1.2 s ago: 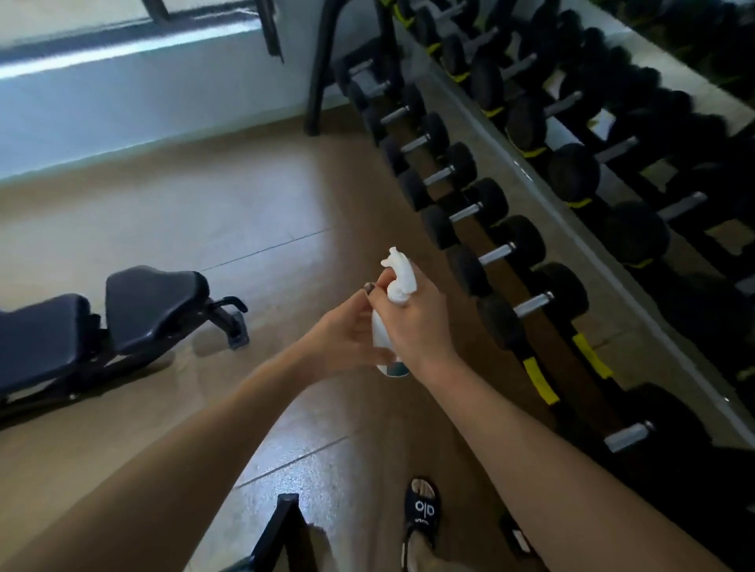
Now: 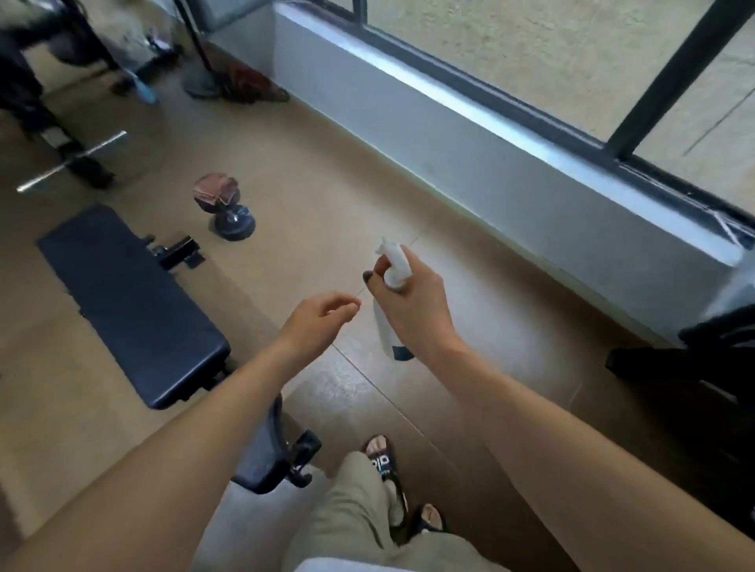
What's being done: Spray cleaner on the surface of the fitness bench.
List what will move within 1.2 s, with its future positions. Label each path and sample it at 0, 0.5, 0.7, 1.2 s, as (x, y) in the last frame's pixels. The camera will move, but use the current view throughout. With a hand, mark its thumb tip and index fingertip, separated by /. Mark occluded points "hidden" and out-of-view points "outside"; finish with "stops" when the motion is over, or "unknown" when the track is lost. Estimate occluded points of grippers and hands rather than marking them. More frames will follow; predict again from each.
white spray bottle: (394, 302) (288, 147) (263, 134) (248, 196)
left hand: (355, 303)/(363, 302) (273, 170)/(277, 171) (244, 154)/(249, 154) (238, 210)/(236, 209)
right hand: (372, 274)/(382, 279) (270, 138)/(280, 140) (247, 127)/(254, 128) (240, 192)/(245, 194)

